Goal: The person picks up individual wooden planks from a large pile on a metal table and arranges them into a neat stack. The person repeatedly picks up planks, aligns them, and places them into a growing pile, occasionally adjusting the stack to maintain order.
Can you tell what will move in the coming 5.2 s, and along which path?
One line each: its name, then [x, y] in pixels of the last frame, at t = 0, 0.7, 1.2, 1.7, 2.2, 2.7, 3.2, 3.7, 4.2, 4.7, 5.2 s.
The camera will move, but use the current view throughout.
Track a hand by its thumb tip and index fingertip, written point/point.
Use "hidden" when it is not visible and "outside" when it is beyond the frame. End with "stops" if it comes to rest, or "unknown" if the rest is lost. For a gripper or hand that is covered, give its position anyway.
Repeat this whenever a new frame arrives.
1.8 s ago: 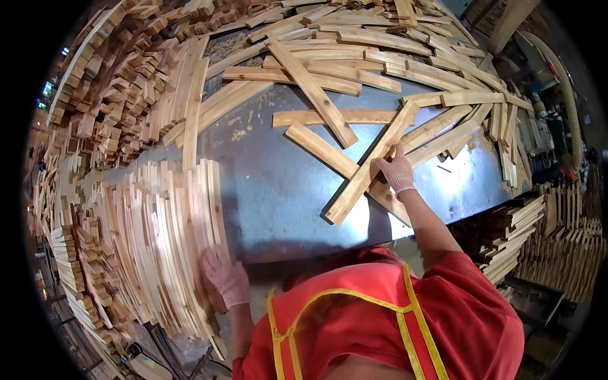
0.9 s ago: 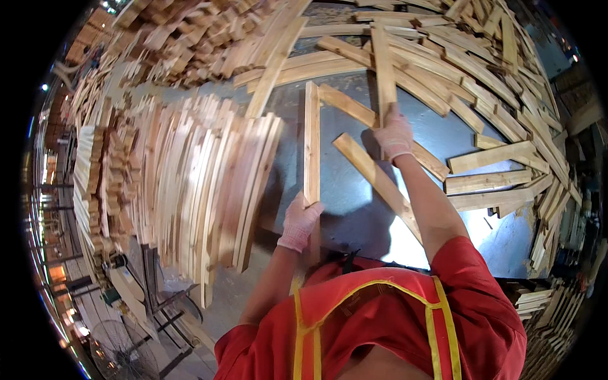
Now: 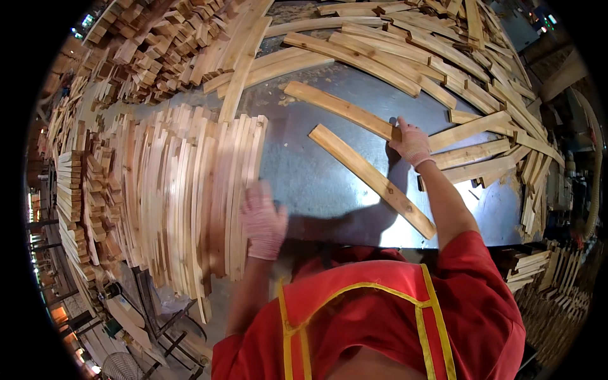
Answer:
wooden plank: [255, 176] [252, 190] hidden hidden hidden hidden hidden hidden hidden hidden hidden
wooden plank: [356, 114] [277, 187] hidden hidden hidden hidden hidden hidden hidden hidden hidden
wooden plank: [373, 179] [340, 174] [266, 182] hidden hidden hidden hidden hidden hidden hidden hidden
wooden plank: [472, 171] [472, 171] [472, 171] [435, 159] [395, 136] [307, 175] hidden hidden hidden hidden hidden
wooden plank: hidden hidden hidden [509, 160] [494, 158] [360, 188] [286, 179] hidden hidden hidden hidden
wooden plank: hidden hidden hidden [515, 120] [515, 120] [515, 120] [374, 107] [336, 151] [288, 181] hidden hidden
wooden plank: [470, 130] [470, 130] [470, 130] [470, 130] [470, 130] [470, 130] [470, 130] [470, 130] [396, 185] [386, 190] [331, 186]
wooden plank: [470, 153] [470, 153] [470, 153] [470, 153] [470, 153] [470, 153] [470, 153] [470, 153] [470, 153] [447, 155] [365, 203]
left hand: [283, 209]/[264, 183] [288, 238]/[285, 234] [286, 235]/[270, 210] [383, 212]/[382, 178] [375, 204]/[368, 170] [311, 243]/[300, 218] [279, 240]/[259, 220] [319, 229]/[298, 213] [298, 226]/[277, 206] [340, 238]/[329, 209] [322, 248]/[306, 233]
right hand: [387, 144]/[396, 123] [336, 182]/[343, 165] [318, 184]/[317, 171] [431, 174]/[439, 167] [491, 154]/[485, 152] [342, 214]/[359, 193] [385, 123]/[393, 100] [358, 209]/[356, 196] [394, 195]/[387, 179] [455, 140]/[474, 142] [356, 215]/[360, 192]

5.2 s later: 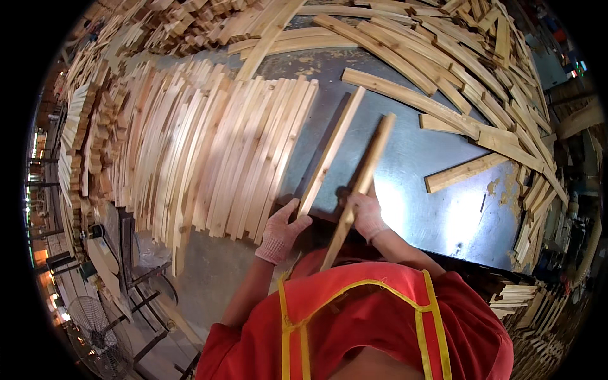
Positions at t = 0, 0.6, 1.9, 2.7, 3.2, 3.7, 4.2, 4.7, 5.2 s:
wooden plank: [361, 185] [300, 146] hidden hidden hidden hidden hidden hidden hidden
wooden plank: [413, 100] [349, 89] [184, 87] [205, 144] hidden hidden hidden hidden hidden
wooden plank: hidden hidden hidden [418, 95] [417, 135] [443, 137] [400, 128] [370, 159] [325, 149]
wooden plank: hidden hidden hidden [464, 144] [464, 144] [384, 201] [378, 176] [359, 159] [317, 148]
wooden plank: hidden hidden hidden hidden [452, 145] [452, 145] [452, 145] [452, 145] [403, 119]
left hand: [308, 220]/[296, 202] [288, 210]/[278, 182] [240, 200]/[180, 172] [198, 189]/[183, 168] [338, 186]/[322, 151] [291, 203]/[282, 181] [365, 232]/[363, 204] [356, 211]/[336, 182] [308, 204]/[303, 180]
right hand: [349, 195]/[359, 175] [387, 128]/[394, 103] [205, 106]/[214, 82] [397, 128]/[404, 102] [434, 137]/[424, 117] [401, 203]/[395, 178] [418, 135]/[412, 113] [361, 188]/[362, 179] [402, 126]/[405, 109]

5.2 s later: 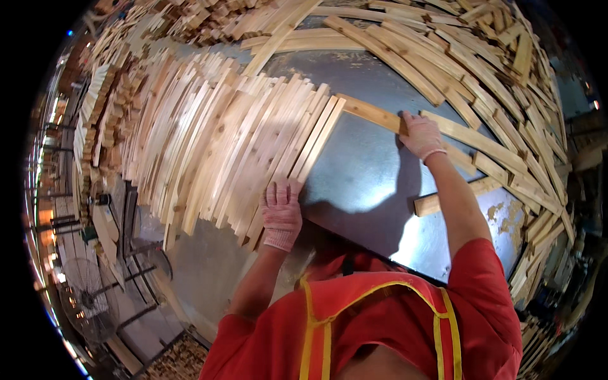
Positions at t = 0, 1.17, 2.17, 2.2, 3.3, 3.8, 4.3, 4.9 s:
wooden plank: [458, 195] [458, 195] [458, 195] [458, 195] [467, 234] [427, 196] [350, 163] hidden
wooden plank: hidden [461, 167] [446, 165] [431, 171] hidden hidden hidden hidden
wooden plank: hidden hidden hidden hidden [510, 194] [510, 194] [471, 166] [461, 202]
wooden plank: hidden hidden hidden hidden hidden hidden [512, 195] [468, 163]
left hand: [296, 202]/[292, 178] [202, 183]/[196, 179] [226, 179]/[217, 163] [249, 179]/[241, 163] [205, 170]/[193, 149] [237, 159]/[227, 138] [316, 216]/[317, 186] [395, 226]/[401, 197]
right hand: [403, 135]/[408, 118] [427, 167]/[432, 150] [442, 180]/[442, 176] [430, 181]/[430, 180] [462, 184]/[475, 177] [413, 184]/[424, 178] [462, 181]/[464, 166] [472, 171]/[473, 150]

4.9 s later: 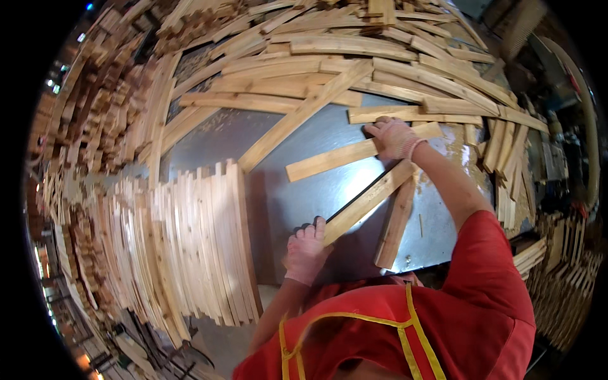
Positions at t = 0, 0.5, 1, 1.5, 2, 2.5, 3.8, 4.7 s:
wooden plank: [304, 114] [304, 114] [304, 114] [255, 107] [257, 245] hidden hidden hidden
wooden plank: [397, 218] [397, 218] [397, 218] [397, 218] [397, 218] [338, 230] [265, 253] hidden
wooden plank: [366, 201] [265, 233] [237, 231] hidden hidden hidden hidden hidden
wooden plank: [361, 152] [319, 215] [251, 226] hidden hidden hidden hidden hidden
wooden plank: hidden [413, 104] [413, 104] [413, 104] [413, 104] [390, 128] hidden hidden
wooden plank: hidden hidden hidden hidden [466, 155] [466, 155] [410, 182] [281, 232]
wooden plank: hidden hidden hidden hidden hidden [463, 170] [463, 170] [394, 159]
left hand: [330, 248]/[319, 221] [294, 279]/[278, 267] [274, 272]/[251, 254] [263, 275]/[255, 260] [271, 276]/[259, 254] [315, 274]/[300, 249] [297, 284]/[279, 265] [288, 291]/[274, 274]
right hand: [380, 149]/[369, 129] [326, 223]/[336, 202] [287, 166]/[290, 168] [298, 83]/[298, 83] [304, 232]/[311, 211] [358, 205]/[364, 192] [401, 196]/[420, 174] [407, 162]/[400, 150]

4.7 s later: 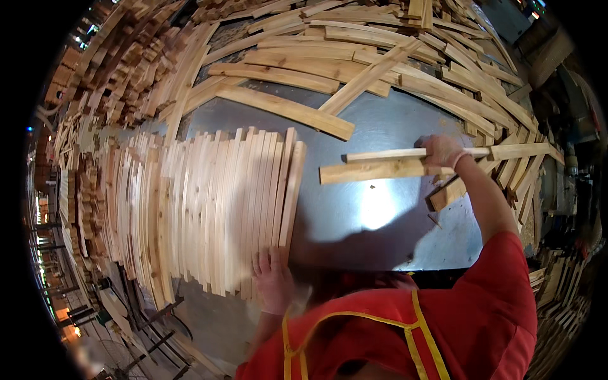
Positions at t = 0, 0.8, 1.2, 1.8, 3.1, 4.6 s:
wooden plank: [413, 154] [278, 237] hidden hidden hidden hidden
wooden plank: [385, 170] [380, 187] [307, 160] [302, 200] hidden hidden
wooden plank: [285, 108] [285, 108] [285, 108] [301, 122] [296, 198] hidden
wooden plank: hidden hidden hidden [458, 131] [470, 146] [334, 203]
left hand: [283, 268]/[273, 247] [297, 263]/[284, 239] [346, 239]/[314, 210] [300, 257]/[285, 234] [325, 246]/[316, 219] [320, 264]/[311, 242]
right hand: [424, 162]/[420, 149] [373, 198]/[374, 176] [321, 197]/[320, 174] [343, 125]/[343, 131] [421, 163]/[420, 156] [457, 146]/[453, 126]

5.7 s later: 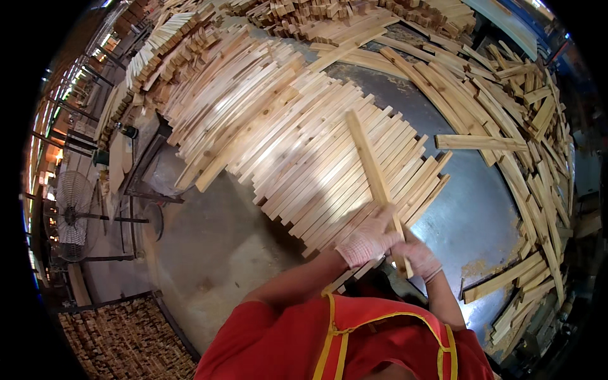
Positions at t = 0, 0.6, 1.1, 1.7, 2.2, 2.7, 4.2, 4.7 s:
wooden plank: [377, 185] [244, 142] [247, 118] hidden hidden hidden hidden hidden
wooden plank: [480, 142] [480, 142] [480, 142] [491, 221] [368, 183] [240, 128] hidden hidden
wooden plank: hidden hidden hidden [497, 225] [497, 225] [497, 225] [429, 219] [417, 222]
wooden plank: hidden hidden hidden hidden [502, 279] [502, 279] [451, 240] [425, 233]
left hand: [389, 230]/[386, 205] [271, 144]/[260, 142] [231, 136]/[231, 119] [377, 263]/[392, 242] [350, 218]/[348, 191] [231, 151]/[234, 138] [402, 271]/[398, 258] [317, 247]/[324, 253]
right hand: [393, 239]/[389, 228] [432, 244]/[448, 221] [456, 251]/[469, 239] [486, 208]/[485, 211] [404, 223]/[401, 217] [387, 243]/[407, 223] [457, 214]/[458, 222] [432, 221]/[446, 215]

